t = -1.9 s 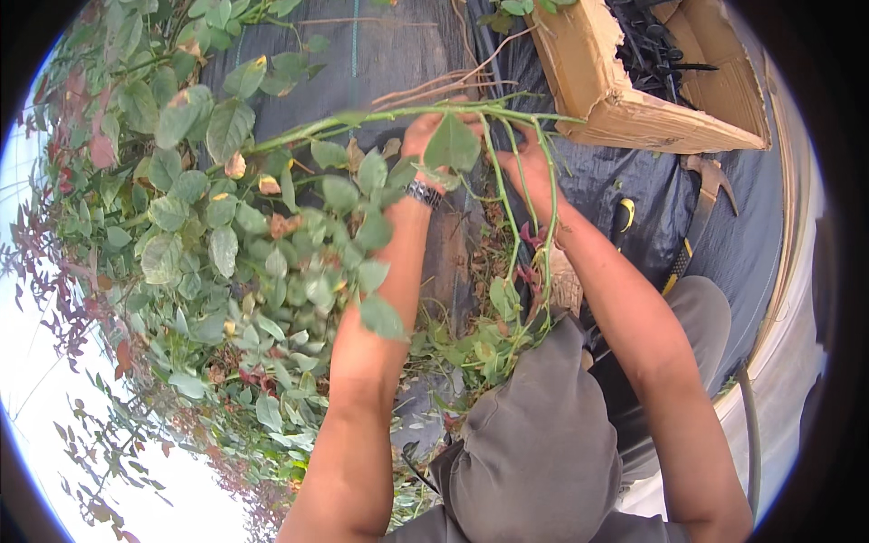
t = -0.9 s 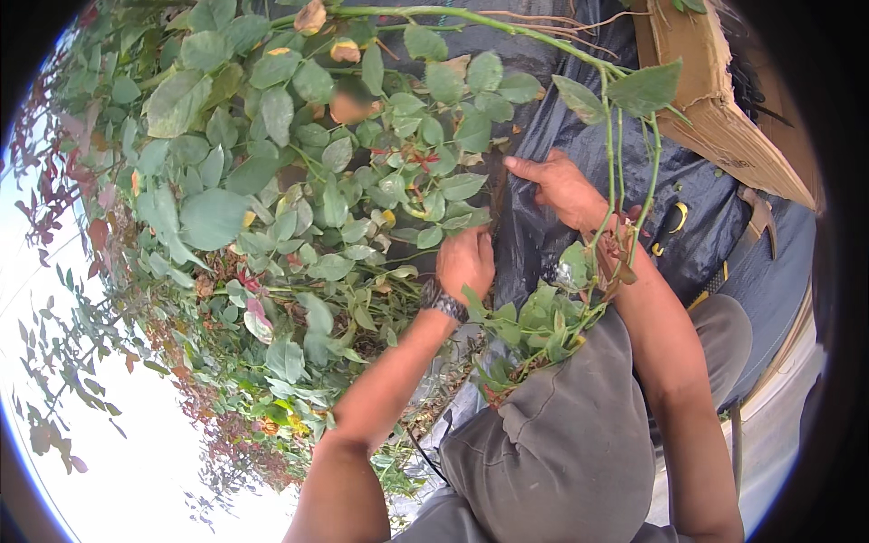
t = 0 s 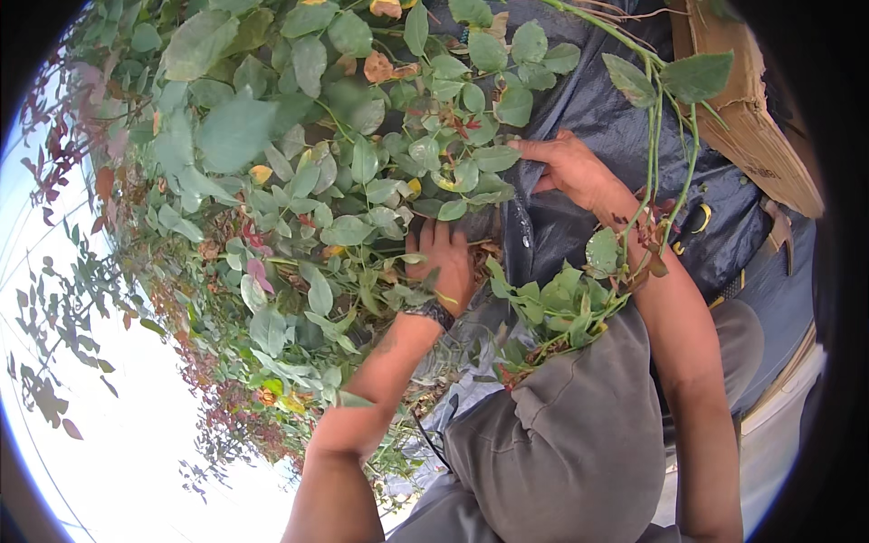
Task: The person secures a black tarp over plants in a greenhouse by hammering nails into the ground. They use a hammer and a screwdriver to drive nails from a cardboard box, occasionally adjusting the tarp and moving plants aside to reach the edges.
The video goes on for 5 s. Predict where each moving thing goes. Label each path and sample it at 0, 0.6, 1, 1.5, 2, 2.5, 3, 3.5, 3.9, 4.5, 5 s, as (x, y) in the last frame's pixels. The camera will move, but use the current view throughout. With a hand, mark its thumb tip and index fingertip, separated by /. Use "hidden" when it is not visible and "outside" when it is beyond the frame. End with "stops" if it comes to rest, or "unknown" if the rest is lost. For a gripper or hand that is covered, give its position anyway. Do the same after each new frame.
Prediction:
black woven tarp: (597, 204) (597, 178) (677, 169) (654, 151) (658, 148) (637, 152) (627, 170) (628, 171) (644, 174) (657, 163) hidden
small leafy rose sprig: hidden hidden hidden hidden hidden hidden hidden (521, 141) (501, 138) (537, 139) (798, 208)
left hand: (463, 252)/(461, 230) (461, 299)/(471, 285) (550, 116)/(525, 83) outside outside (502, 99)/(491, 84) (440, 199)/(438, 176) (488, 237)/(500, 194) (490, 241)/(491, 211) (480, 208)/(474, 201) (526, 164)/(517, 157)
right hand: (511, 142)/(525, 147) (475, 128)/(479, 138) (468, 163)/(466, 151) (461, 181)/(466, 186) (470, 190)/(469, 189) (451, 187)/(459, 183) (459, 181)/(472, 199) (451, 186)/(458, 192) (444, 187)/(460, 197) (510, 142)/(500, 161) (795, 250)/(797, 250)

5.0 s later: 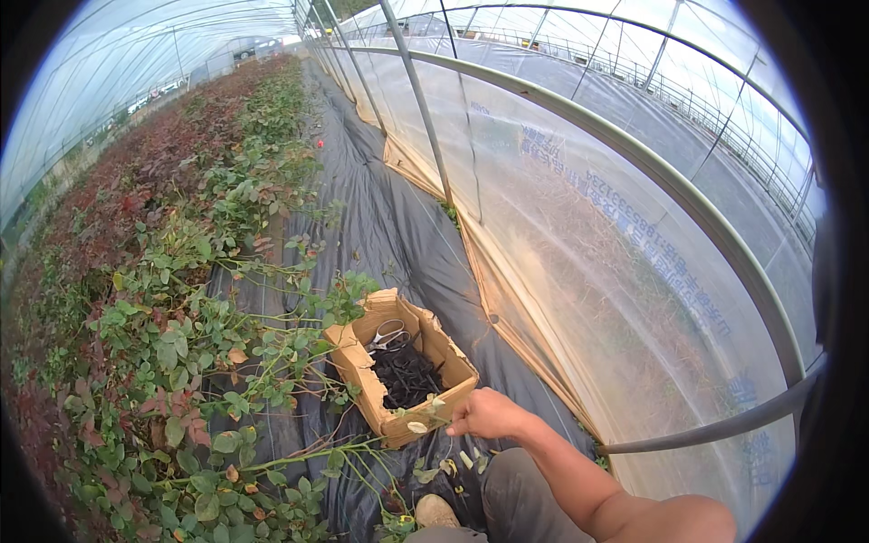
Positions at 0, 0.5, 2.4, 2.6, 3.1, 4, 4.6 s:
black woven tarp: (421, 285) (421, 285) (430, 533) outside outside outside outside
small leafy rose sprig: (434, 421) (725, 120) hidden hidden hidden hidden hidden
left hand: (361, 530)/(354, 530) outside outside outside outside outside outside
right hand: (448, 433)/(457, 425) (589, 213)/(565, 180) outside outside outside outside outside

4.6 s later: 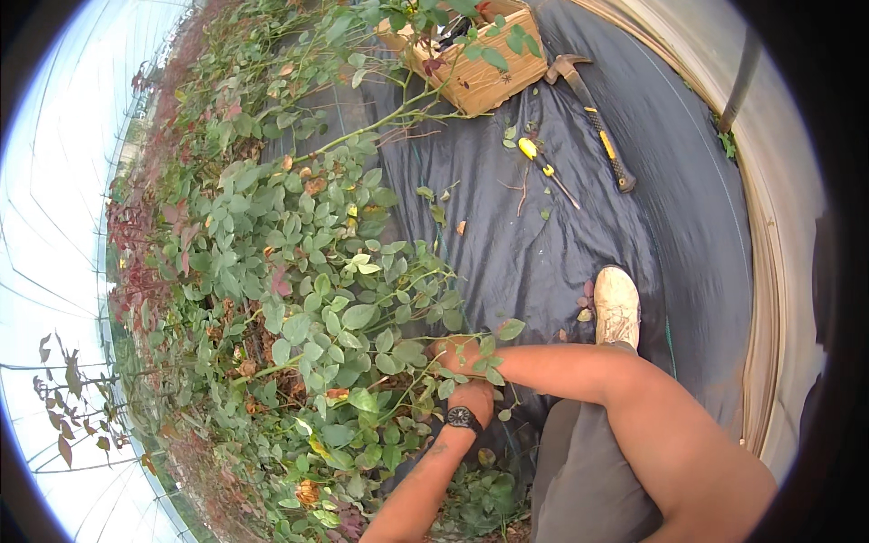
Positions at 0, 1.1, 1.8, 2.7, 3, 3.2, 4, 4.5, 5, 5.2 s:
black woven tarp: (543, 251) (569, 295) (593, 313) (585, 319) (573, 323) (573, 326) (570, 313) (559, 313) stops
left hand: (486, 399)/(485, 388) (466, 407)/(474, 406) (474, 405)/(480, 407) (482, 452)/(480, 448) (475, 444)/(483, 434) (460, 416)/(457, 403) (465, 422)/(455, 427) (452, 403)/(439, 403) (475, 412)/(478, 408) (475, 426)/(477, 411)
right hand: (438, 364)/(439, 359) (507, 434)/(510, 420) (522, 496)/(513, 491) (510, 463)/(518, 451) (504, 454)/(505, 447) (512, 458)/(518, 457) (483, 439)/(479, 430) (497, 448)/(496, 443) (492, 455)/(493, 450) (494, 463)/(493, 451)

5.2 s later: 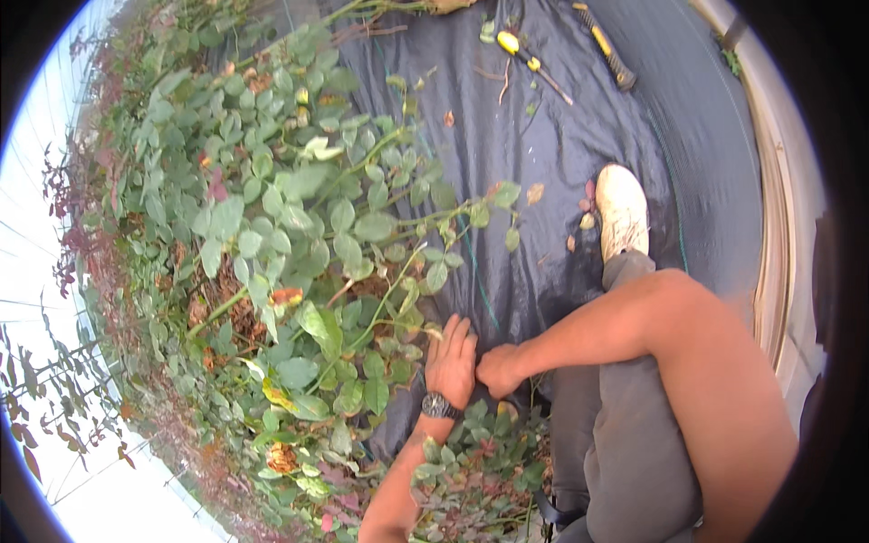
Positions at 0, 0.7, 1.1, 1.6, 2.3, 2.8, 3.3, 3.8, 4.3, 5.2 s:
cardboard box of black pegs: hidden outside outside outside (590, 71) (591, 125) stops
black plastic ground peg: hidden hidden hidden hidden hidden hidden (573, 77) (663, 268) (565, 284) (489, 337)
left hand: (471, 353)/(472, 335) (473, 375)/(458, 338) (474, 387)/(464, 350) (473, 387)/(464, 349) (473, 364)/(464, 328) (467, 367)/(460, 330) (464, 368)/(458, 331) (462, 366)/(458, 331) (465, 364)/(466, 337) (471, 367)/(466, 337)
right hand: (495, 395)/(493, 381) (517, 145)/(513, 150) outside outside (624, 174)/(622, 155) (581, 134)/(571, 122) (599, 102)/(576, 90) (700, 255)/(703, 238) (564, 290)/(558, 273) (508, 346)/(503, 341)

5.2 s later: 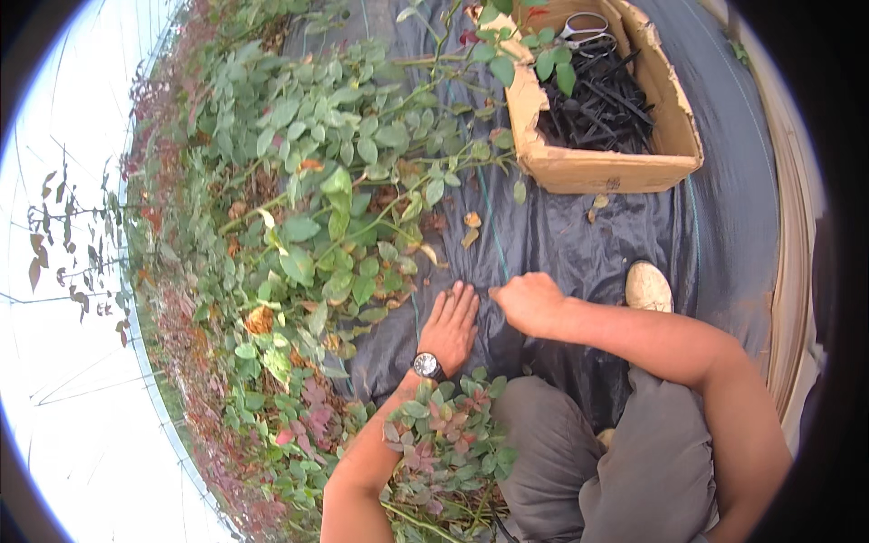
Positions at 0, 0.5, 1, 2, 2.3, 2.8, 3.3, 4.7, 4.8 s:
black plastic ground peg: (494, 295) (516, 264) (531, 271) (496, 286) (495, 288) (488, 285) (477, 292) (474, 294) (476, 302)
left hand: (475, 328)/(474, 296) (481, 346)/(480, 300) (481, 337)/(477, 295) (483, 337)/(479, 299) (482, 336)/(477, 301) (482, 336)/(478, 300) (486, 337)/(480, 303) (469, 303)/(474, 293) (469, 306)/(476, 292)
right hand: (511, 306)/(507, 303) (523, 288)/(534, 270) (525, 287)/(532, 260) (516, 293)/(505, 282) (514, 293)/(506, 286) (507, 291)/(503, 288) (492, 297)/(496, 295) (485, 299)/(486, 287) (521, 292)/(521, 284)

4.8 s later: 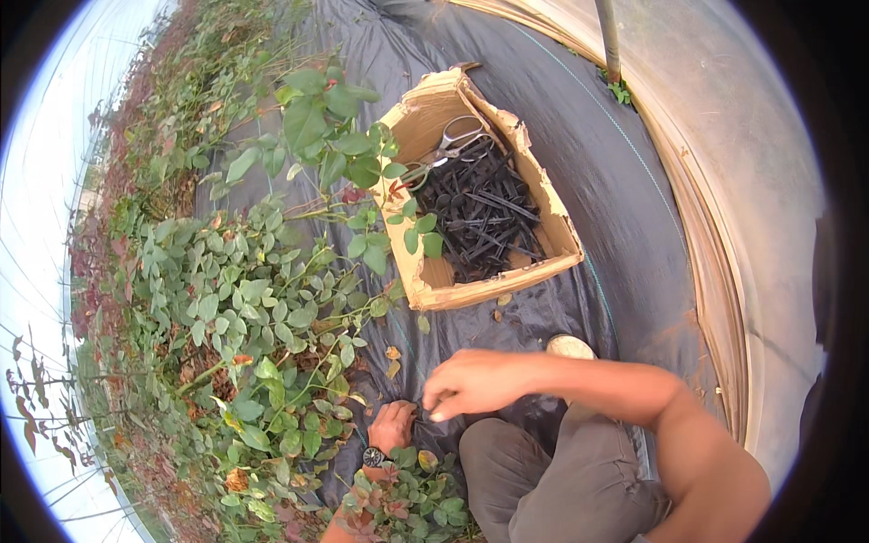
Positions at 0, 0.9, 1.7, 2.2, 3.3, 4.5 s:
claw hammer with black and yellow handle: hidden (473, 67) (563, 115) (662, 262) (477, 405) (487, 412)
black plastic ground peg: (415, 413) (422, 405) (429, 398) (427, 402) (412, 409) (408, 394)
left hand: (411, 417)/(413, 404) (422, 412)/(423, 402) (426, 407)/(427, 397) (420, 409)/(420, 402) (408, 409)/(410, 400) (405, 404)/(400, 397)
right hand: (441, 418)/(442, 407) (519, 125)/(523, 122) (528, 100)/(534, 106) (608, 277)/(599, 265) (516, 418)/(522, 407) (504, 442)/(513, 435)

